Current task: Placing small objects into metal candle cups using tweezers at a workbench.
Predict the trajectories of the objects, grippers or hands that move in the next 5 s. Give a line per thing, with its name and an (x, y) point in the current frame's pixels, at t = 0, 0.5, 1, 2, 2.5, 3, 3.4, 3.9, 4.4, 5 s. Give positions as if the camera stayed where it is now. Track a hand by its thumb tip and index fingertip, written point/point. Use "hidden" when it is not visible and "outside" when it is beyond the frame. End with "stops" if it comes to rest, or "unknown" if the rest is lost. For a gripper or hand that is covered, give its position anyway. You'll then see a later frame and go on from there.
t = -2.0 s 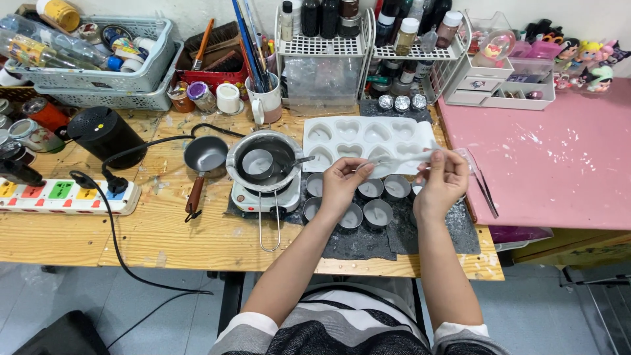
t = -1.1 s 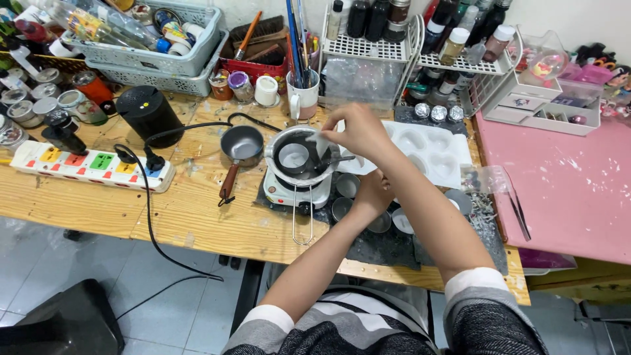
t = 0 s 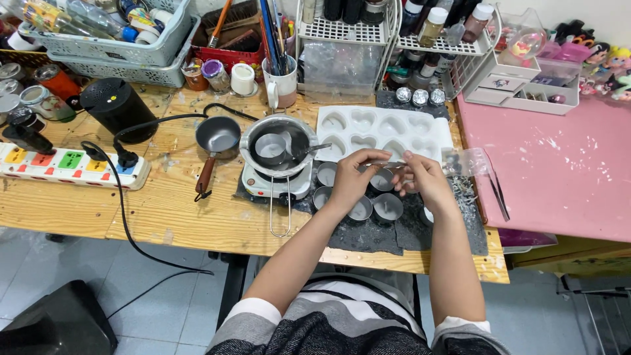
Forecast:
large translucent wax sheet: (386, 165) (392, 154) (392, 154) (384, 157) (389, 156) (389, 161) (389, 156) (387, 164) (399, 157) (390, 155)
left hand: (381, 166)/(387, 156) (387, 170)/(386, 142) (382, 159)/(383, 147) (378, 155)/(381, 152) (390, 164)/(386, 156) (383, 159)/(384, 155) (384, 160)/(382, 146) (389, 166)/(384, 159) (381, 156)/(382, 152) (388, 165)/(384, 149)
right hand: (407, 154)/(396, 166) (403, 157)/(403, 142) (408, 159)/(407, 150) (386, 170)/(393, 155) (397, 162)/(397, 158) (401, 158)/(401, 154) (401, 161)/(399, 157) (395, 163)/(394, 161) (426, 150)/(423, 150) (408, 160)/(409, 151)

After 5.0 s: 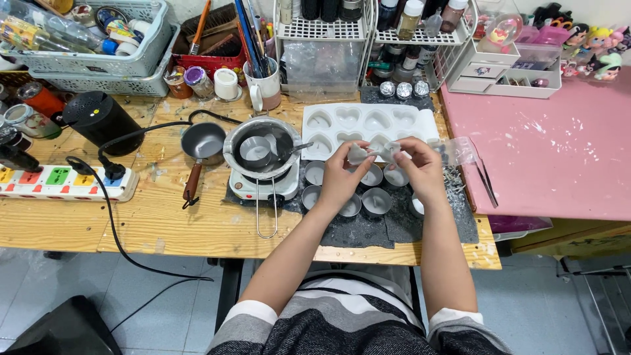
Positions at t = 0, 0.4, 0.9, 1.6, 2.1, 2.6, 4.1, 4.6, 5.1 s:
large translucent wax sheet: (375, 151) (379, 155) (376, 158) (370, 169) (371, 171) (374, 171) (392, 174) (389, 179) (397, 169)
left hand: (374, 161)/(368, 145) (383, 174)/(368, 137) (377, 163)/(377, 152) (368, 156)/(367, 151) (367, 155)/(366, 153) (364, 156)/(361, 154) (321, 157)/(318, 145) (283, 145)/(283, 139) (414, 181)/(395, 156)
right hand: (393, 154)/(394, 145) (392, 158)/(394, 148) (380, 159)/(390, 146) (379, 160)/(382, 151) (378, 162)/(380, 153) (380, 161)/(383, 156) (415, 148)/(417, 147) (408, 154)/(411, 153) (406, 157)/(411, 153)

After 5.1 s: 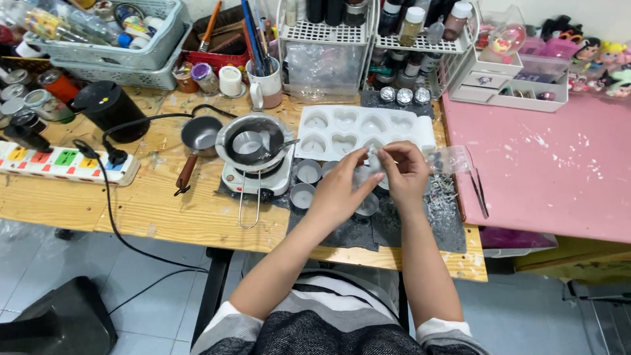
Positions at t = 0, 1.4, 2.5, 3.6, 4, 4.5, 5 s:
large translucent wax sheet: (370, 164) (351, 152) (356, 159) (365, 162) (366, 165) (361, 160) (365, 163)
left hand: (381, 175)/(367, 150) (356, 157)/(356, 157) (349, 159)/(356, 156) (358, 163)/(356, 149) (357, 164)/(359, 153) (357, 162)/(357, 148) (352, 166)/(358, 154)
right hand: (382, 154)/(386, 150) (447, 160)/(458, 156) (364, 170)/(363, 156) (381, 164)/(379, 156) (384, 162)/(376, 161) (366, 170)/(369, 156) (366, 170)/(362, 164)

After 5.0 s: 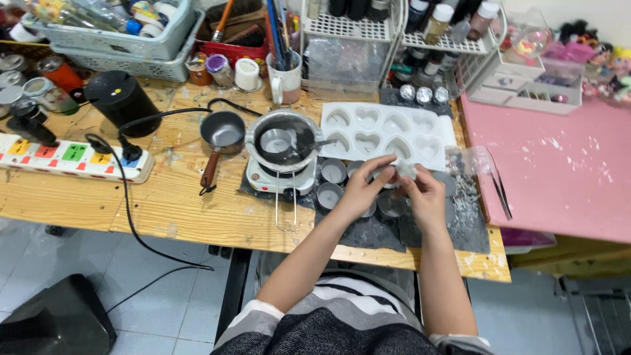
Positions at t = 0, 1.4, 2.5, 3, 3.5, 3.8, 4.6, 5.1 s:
metal spoon: (314, 145) (314, 145) (299, 136) (297, 140) (294, 149) (295, 151) (293, 134) (305, 146)
large translucent wax sheet: (404, 171) (289, 141) hidden hidden hidden hidden hidden hidden
left hand: (390, 173)/(394, 160) (272, 189)/(309, 192) (289, 197)/(309, 195) (301, 203)/(316, 202) (303, 204)/(317, 204) (303, 203)/(317, 204) (293, 194)/(310, 194) (294, 195)/(305, 201)
right hand: (402, 177)/(397, 171) (317, 116)/(316, 114) (307, 134)/(305, 133) (316, 136)/(313, 136) (302, 152)/(299, 147) (302, 153)/(300, 149) (305, 123)/(304, 127) (329, 164)/(326, 160)

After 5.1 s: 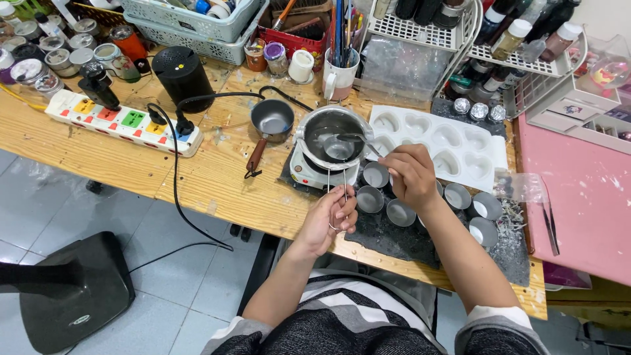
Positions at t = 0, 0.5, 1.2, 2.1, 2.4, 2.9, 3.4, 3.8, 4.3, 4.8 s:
metal spoon: (361, 141) (346, 148) (345, 141) (358, 159) (361, 133) (389, 144) (355, 151) (349, 153) (350, 153) (370, 145)
left hand: (340, 188)/(350, 196) (340, 190)/(350, 196) (341, 192)/(349, 198) (343, 200)/(350, 206) stops
right hand: (386, 163)/(384, 159) (356, 155)/(354, 150) (353, 128)/(352, 128) (384, 196)/(381, 186) (389, 169)/(386, 160) (431, 168)/(426, 162) (378, 163)/(376, 157) (372, 163)/(369, 158) (371, 163)/(365, 156) (404, 145)/(398, 149)

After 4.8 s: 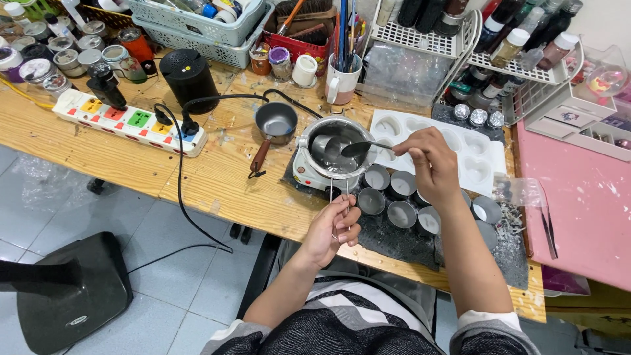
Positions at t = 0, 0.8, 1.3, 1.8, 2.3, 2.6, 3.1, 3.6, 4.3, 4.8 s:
black tweezers: (548, 233) (548, 233) (548, 233) (560, 246) (503, 198) (414, 157) (337, 139) (356, 152) (374, 171) (375, 175)
small metal candle cup: (324, 147) (324, 147) (324, 147) (324, 147) (324, 147) (324, 147) (321, 146) (334, 136) (348, 154) (350, 156)
left hand: (344, 202)/(351, 207) (346, 203)/(355, 205) (368, 200)/(376, 201) (369, 200)/(377, 203) (348, 197)/(359, 203) (335, 194)/(353, 202) (328, 194)/(346, 202) (328, 192)/(346, 201) (332, 195)/(346, 203) (332, 195)/(345, 203)
right hand: (404, 147)/(397, 150) (405, 171)/(412, 153) (542, 240)/(571, 236) (558, 259)/(560, 268) (517, 213)/(519, 213) (440, 165)/(439, 158) (344, 151)/(337, 136) (370, 171)/(349, 157) (387, 193)/(368, 186) (387, 192)/(372, 188)

